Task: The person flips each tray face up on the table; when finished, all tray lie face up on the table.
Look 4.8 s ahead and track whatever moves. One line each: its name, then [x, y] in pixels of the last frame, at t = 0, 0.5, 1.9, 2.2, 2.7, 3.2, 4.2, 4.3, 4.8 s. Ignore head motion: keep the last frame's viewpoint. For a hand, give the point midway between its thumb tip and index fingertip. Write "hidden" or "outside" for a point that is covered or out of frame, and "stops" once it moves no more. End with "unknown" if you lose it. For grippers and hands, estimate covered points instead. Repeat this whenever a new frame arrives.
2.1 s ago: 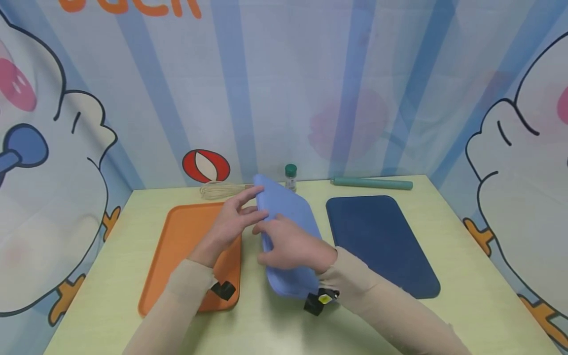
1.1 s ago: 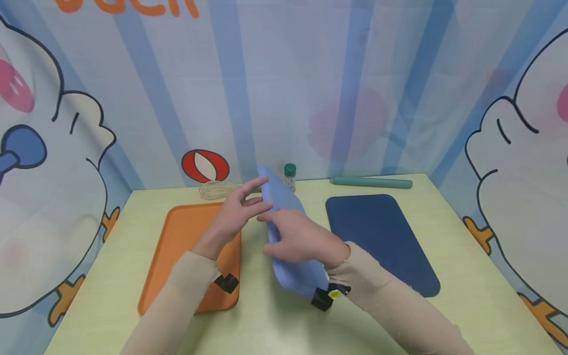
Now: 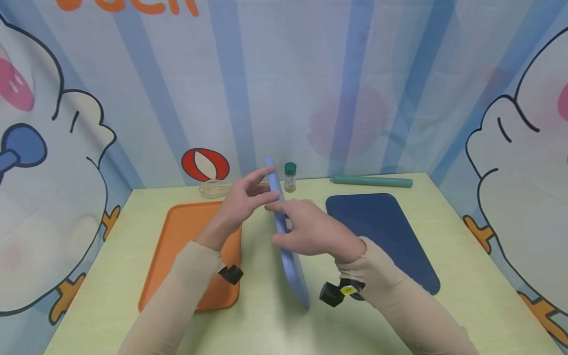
light blue tray: [286, 232] [282, 231] [276, 229] [280, 225] [288, 220] [292, 217] [293, 221] [292, 223] [288, 226]
left hand: [277, 179] [284, 177] [284, 179] [277, 184] [259, 196] [254, 213] [252, 219] [252, 220] [249, 224]
right hand: [270, 218] [278, 215] [298, 207] [306, 206] [318, 204] [326, 204] [329, 217] [328, 220] [325, 228]

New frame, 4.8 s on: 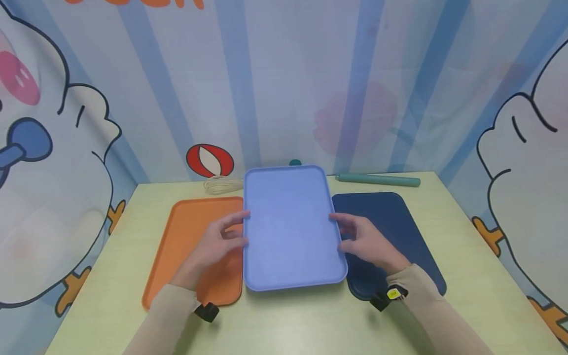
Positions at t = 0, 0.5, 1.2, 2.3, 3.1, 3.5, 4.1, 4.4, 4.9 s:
light blue tray: [292, 225] [292, 228] [293, 234] [292, 239] stops
left hand: [253, 221] [254, 224] [254, 230] [255, 233] [258, 233] stops
right hand: [330, 227] [329, 229] [329, 234] [327, 240] stops

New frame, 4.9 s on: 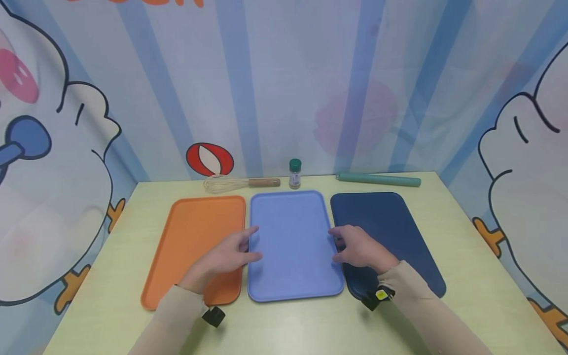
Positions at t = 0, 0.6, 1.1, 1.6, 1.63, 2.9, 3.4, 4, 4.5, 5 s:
left hand: [262, 234] [263, 235] [263, 235] [262, 233] [262, 232] [316, 222] [331, 222] [341, 217] [349, 217] [353, 219]
right hand: [327, 241] [327, 241] [328, 241] [327, 241] [327, 241] [362, 233] [384, 232] [400, 234] [410, 240] [412, 239]

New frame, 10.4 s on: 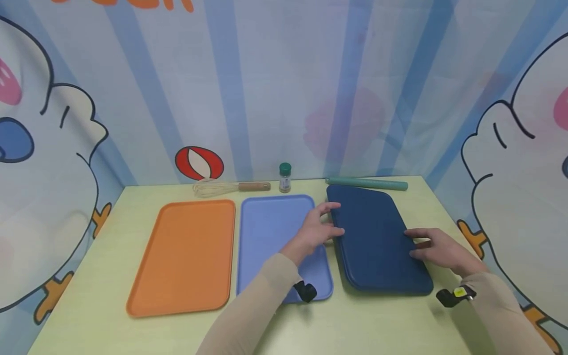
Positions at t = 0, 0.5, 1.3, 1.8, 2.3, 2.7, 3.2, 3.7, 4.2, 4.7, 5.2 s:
left hand: [337, 214] [336, 209] [341, 205] [343, 203] [345, 200] [347, 198] [350, 194] [355, 190] [359, 187] [362, 185] [365, 184]
right hand: [396, 239] [394, 237] [378, 228] [361, 223] [349, 228] [344, 234] [347, 230] [350, 228] [353, 223] [355, 220] [359, 219]

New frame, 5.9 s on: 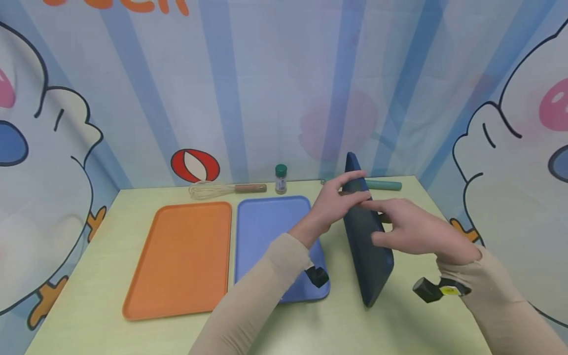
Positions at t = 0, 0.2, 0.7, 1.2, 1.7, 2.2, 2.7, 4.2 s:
left hand: [362, 181] [363, 181] [364, 180] [363, 182] [341, 196] [326, 225] [321, 228] [313, 225]
right hand: [359, 215] [360, 214] [365, 211] [373, 206] [382, 203] [390, 202] [393, 202] [384, 223]

